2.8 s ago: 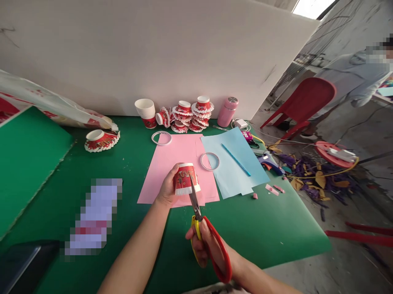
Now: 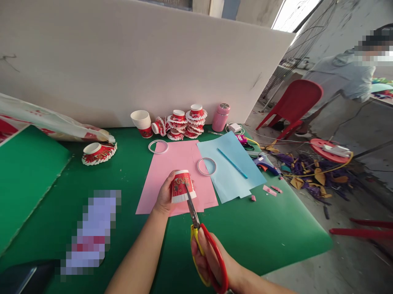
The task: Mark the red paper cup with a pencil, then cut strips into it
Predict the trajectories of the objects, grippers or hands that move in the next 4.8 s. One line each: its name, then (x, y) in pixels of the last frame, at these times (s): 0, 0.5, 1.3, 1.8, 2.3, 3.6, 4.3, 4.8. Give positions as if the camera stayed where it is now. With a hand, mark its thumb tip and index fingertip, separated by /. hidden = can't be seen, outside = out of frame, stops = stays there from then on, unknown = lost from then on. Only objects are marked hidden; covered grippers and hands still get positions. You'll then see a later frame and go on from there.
red paper cup: (182, 185) (183, 187) (184, 187) (184, 188) (183, 187) (176, 180) (182, 181) (184, 180)
scissors with red and yellow handles: (199, 232) (199, 231) (199, 231) (199, 232) (199, 232) (203, 246) (231, 237) (221, 241)
left hand: (177, 172)/(184, 173) (178, 173)/(183, 174) (179, 174)/(183, 174) (179, 174)/(182, 174) (179, 173)/(182, 174) (167, 168)/(176, 168) (171, 169)/(181, 169) (175, 167)/(183, 167)
right hand: (199, 224)/(192, 250) (202, 224)/(192, 249) (200, 226)/(194, 253) (200, 225)/(194, 252) (199, 226)/(194, 252) (201, 245)/(205, 268) (219, 253)/(216, 244) (222, 238)/(207, 256)

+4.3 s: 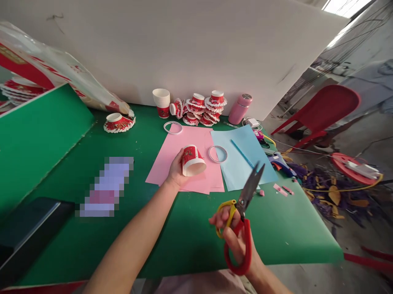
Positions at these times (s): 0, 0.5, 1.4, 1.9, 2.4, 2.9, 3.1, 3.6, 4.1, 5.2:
scissors with red and yellow handles: (239, 216) (227, 218) (211, 211) (208, 207) stops
left hand: (184, 147)/(195, 148) (189, 146)/(196, 147) (194, 151)/(199, 152) stops
right hand: (226, 225)/(221, 221) (230, 214)/(210, 229) (213, 202)/(197, 225) (210, 198)/(193, 219) (210, 197)/(193, 218) (211, 196)/(193, 217) (211, 196)/(194, 217) (211, 195)/(194, 217) (211, 195)/(193, 216) (214, 194)/(194, 217)

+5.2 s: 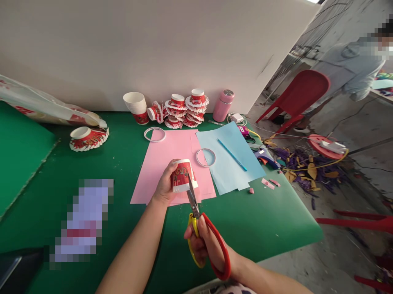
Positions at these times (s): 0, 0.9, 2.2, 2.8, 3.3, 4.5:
right hand: (203, 213)/(187, 236) (203, 213)/(190, 238) (200, 216)/(189, 240) (198, 217)/(194, 244) (198, 216)/(192, 243) (200, 218)/(190, 242)

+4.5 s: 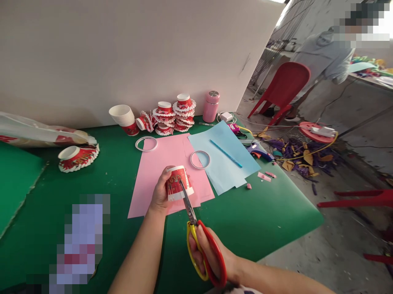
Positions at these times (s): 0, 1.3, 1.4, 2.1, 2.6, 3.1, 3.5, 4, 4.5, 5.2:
red paper cup: (179, 183) (179, 183) (179, 183) (180, 183) (184, 179) (173, 174) (174, 175) (176, 176) (177, 179) (174, 179)
scissors with red and yellow handles: (196, 228) (196, 228) (196, 228) (196, 228) (197, 221) (193, 232) (218, 225) (220, 230) (209, 233) (198, 228)
left hand: (172, 171)/(175, 169) (174, 171)/(176, 170) (174, 171)/(176, 170) (174, 171)/(176, 171) (175, 168)/(180, 162) (164, 164)/(170, 163) (163, 166)/(172, 163) (168, 168)/(175, 164) (172, 170)/(176, 168) (164, 166)/(174, 166)
right hand: (198, 223)/(192, 248) (199, 220)/(191, 247) (198, 220)/(192, 248) (198, 221)/(191, 246) (195, 217)/(195, 242) (192, 231)/(194, 249) (205, 236)/(210, 246) (220, 234)/(208, 245) (207, 227)/(202, 250) (196, 221)/(188, 245)

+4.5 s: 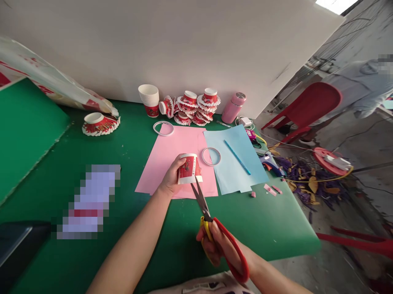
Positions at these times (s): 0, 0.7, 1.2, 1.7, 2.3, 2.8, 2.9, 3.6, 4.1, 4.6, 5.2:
scissors with red and yellow handles: (211, 225) (201, 218) (201, 218) (200, 218) stops
left hand: (187, 158)/(191, 157) (181, 152)/(188, 155) (182, 153)/(189, 155) (186, 156)/(188, 157) stops
right hand: (212, 219)/(200, 240) (203, 211)/(187, 231) (203, 212)/(187, 231) (203, 211)/(187, 231) (204, 208)/(186, 228) (203, 209)/(186, 227) (203, 208)/(185, 226) (203, 208)/(185, 226) (206, 207)/(186, 227) stops

